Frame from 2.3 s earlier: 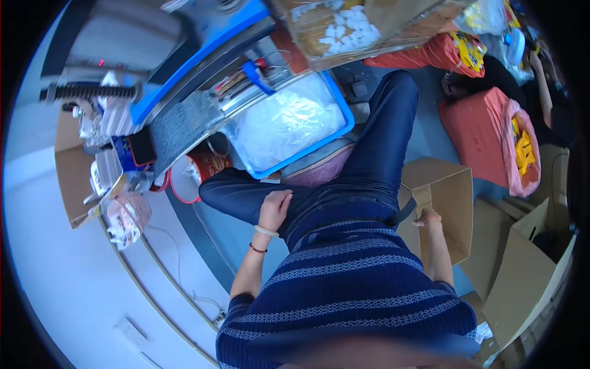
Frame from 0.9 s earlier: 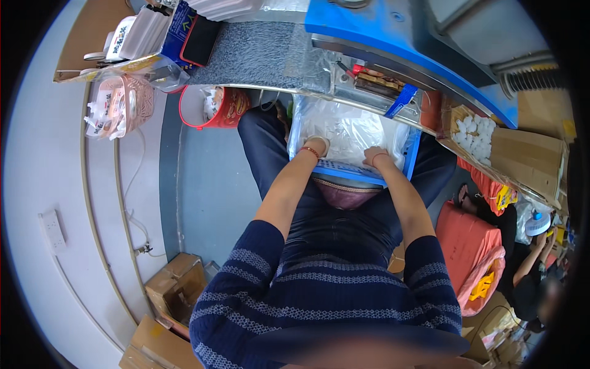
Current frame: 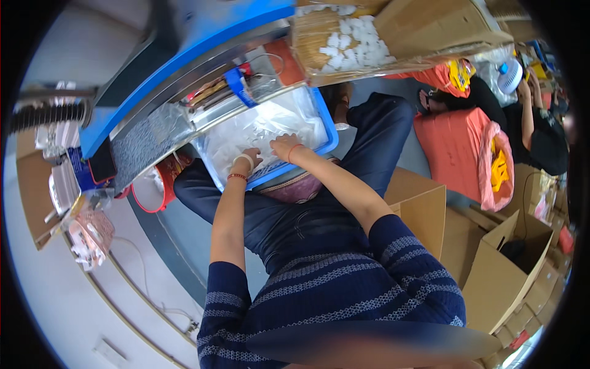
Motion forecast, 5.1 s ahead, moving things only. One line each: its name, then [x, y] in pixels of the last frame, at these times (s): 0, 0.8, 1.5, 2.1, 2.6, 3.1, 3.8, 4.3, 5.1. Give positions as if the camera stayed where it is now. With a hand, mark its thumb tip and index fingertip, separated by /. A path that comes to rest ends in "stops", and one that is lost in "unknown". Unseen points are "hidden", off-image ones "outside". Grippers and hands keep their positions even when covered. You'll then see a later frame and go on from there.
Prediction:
clear plastic liner bag: [263, 134] [264, 136] [265, 136] [264, 135] [264, 141] [274, 139] [265, 131] [260, 140] [248, 153]
left hand: [261, 161]/[259, 153] [260, 162]/[258, 154] [264, 158]/[257, 152] [266, 158]/[261, 153] [228, 130]/[224, 120] [250, 123]/[248, 114] [269, 164]/[262, 156] [243, 141]/[243, 133] [163, 186]/[162, 183]
right hand: [272, 153]/[274, 147] [280, 148]/[281, 147] [275, 135]/[278, 133] [270, 124]/[277, 123] [296, 120]/[289, 123] [290, 131]/[290, 131] [288, 137]/[288, 134] [278, 124]/[283, 116] [406, 98]/[402, 90]

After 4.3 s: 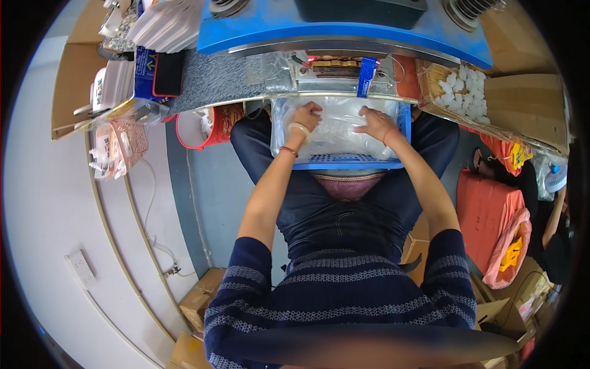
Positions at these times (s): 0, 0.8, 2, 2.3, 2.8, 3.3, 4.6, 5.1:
clear plastic liner bag: [337, 126] [340, 134] [337, 135] [351, 134] [351, 128] [350, 127] [334, 113] [319, 139]
left hand: [319, 119]/[322, 111] [229, 123]/[229, 119] [266, 109]/[269, 106] [268, 89]/[265, 83] [270, 104]/[273, 93] [280, 84]/[277, 80] [262, 88]/[259, 84] [324, 163]/[331, 157]
right hand: [361, 120]/[368, 116] [481, 160]/[482, 151] [418, 120]/[416, 121] [421, 98]/[426, 97] [420, 82]/[422, 76] [432, 84]/[430, 75] [406, 73]/[404, 68] [313, 124]/[314, 123]

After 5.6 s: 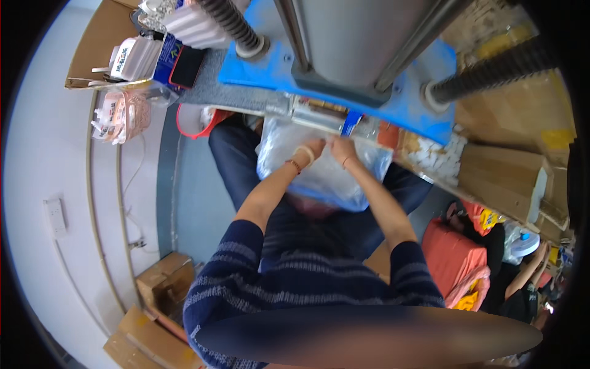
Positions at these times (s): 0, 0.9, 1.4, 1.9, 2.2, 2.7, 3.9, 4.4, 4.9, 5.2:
clear plastic liner bag: [323, 164] [333, 162] [327, 164] [292, 172] stops
stack of white pouches with orange bowl print: outside outside outside outside outside outside [308, 182] [317, 210] [324, 186] [329, 190]
left hand: [321, 157]/[321, 156] [322, 153]/[324, 144] [294, 133]/[288, 130] [246, 83]/[228, 64] outside outside [291, 208]/[300, 186] [302, 217]/[313, 204] [307, 194]/[318, 160] [314, 197]/[326, 164]
right hand: [326, 144]/[333, 144] [356, 165]/[361, 162] [393, 171]/[407, 168] [400, 181]/[417, 177] [389, 182]/[398, 175] [399, 193]/[405, 186] [325, 182]/[340, 157] [342, 198]/[348, 169] [362, 176]/[360, 165] [345, 175]/[334, 163]

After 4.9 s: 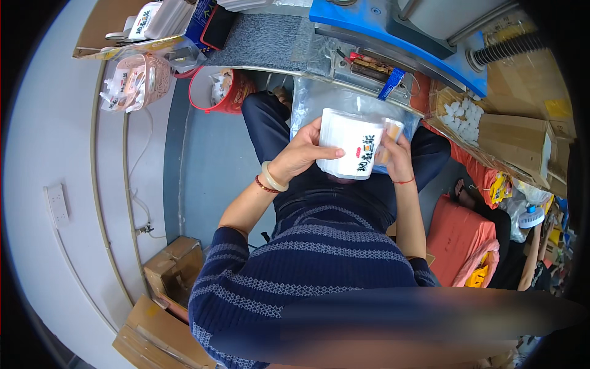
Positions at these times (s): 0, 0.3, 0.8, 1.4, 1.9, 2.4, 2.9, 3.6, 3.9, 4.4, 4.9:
stack of white pouches with orange bowl print: [355, 143] [361, 147] [377, 151] [386, 153] [384, 151] [346, 134] [391, 127] hidden hidden hidden hidden
stack of white pouches with black bowl print: hidden hidden hidden hidden [358, 145] [318, 137] [284, 131] [323, 127] [307, 142] [336, 158] [314, 171]
left hand: [343, 152]/[346, 119] [353, 151]/[356, 121] [359, 153]/[361, 120] [360, 151]/[363, 122] [358, 146]/[361, 119] [315, 133]/[322, 120] [286, 134]/[285, 123] [299, 138]/[306, 130] [286, 149]/[294, 130] [303, 157]/[320, 150] [283, 157]/[300, 149]
right hand: [383, 134]/[378, 125] [365, 136]/[352, 126] [368, 133]/[349, 122] [368, 136]/[353, 124] [369, 131]/[351, 120] [373, 123]/[372, 115] [376, 140]/[384, 133] [308, 169]/[315, 142] [347, 152]/[339, 144] [363, 140]/[336, 133] [345, 156]/[325, 145]

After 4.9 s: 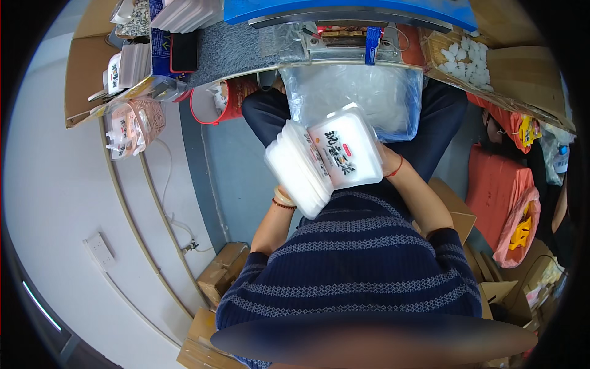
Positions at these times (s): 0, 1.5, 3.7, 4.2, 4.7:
stack of white pouches with black bowl print: [324, 159] [331, 170] [351, 133] [337, 132] [345, 143]
left hand: [292, 152]/[307, 139] [294, 168]/[310, 150] [327, 149]/[334, 126] [309, 143]/[321, 125] [327, 146]/[327, 126]
right hand: [349, 138]/[328, 130] [341, 161]/[324, 145] [469, 175]/[483, 180] unknown

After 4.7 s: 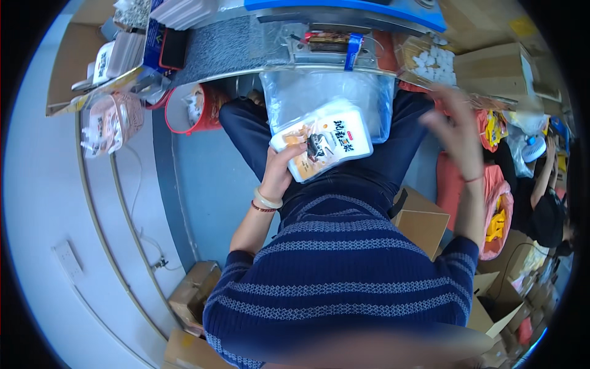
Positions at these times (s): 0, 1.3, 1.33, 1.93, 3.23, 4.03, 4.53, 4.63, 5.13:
stack of white pouches with orange bowl print: hidden [256, 153] [243, 158] [270, 172] [257, 188] [243, 20] [240, 19] [238, 24] [242, 28]
stack of white pouches with black bowl print: [323, 143] [281, 173] [281, 173] [273, 177] [251, 180] [245, 23] [241, 22] [239, 27] [240, 22]
left hand: [306, 146]/[305, 128] [258, 170]/[267, 167] [259, 170]/[267, 167] [264, 180]/[269, 172] [252, 198]/[244, 184] [230, 27]/[218, 19] [225, 22]/[209, 16] [223, 26]/[207, 21] [233, 35]/[200, 25]
right hand: [432, 120]/[437, 91] [282, 155]/[275, 150] [278, 157]/[266, 153] [290, 174]/[285, 176] [272, 168]/[264, 162] [260, 26]/[278, 11] [257, 23]/[274, 9] [254, 27]/[271, 15] [254, 44]/[286, 21]

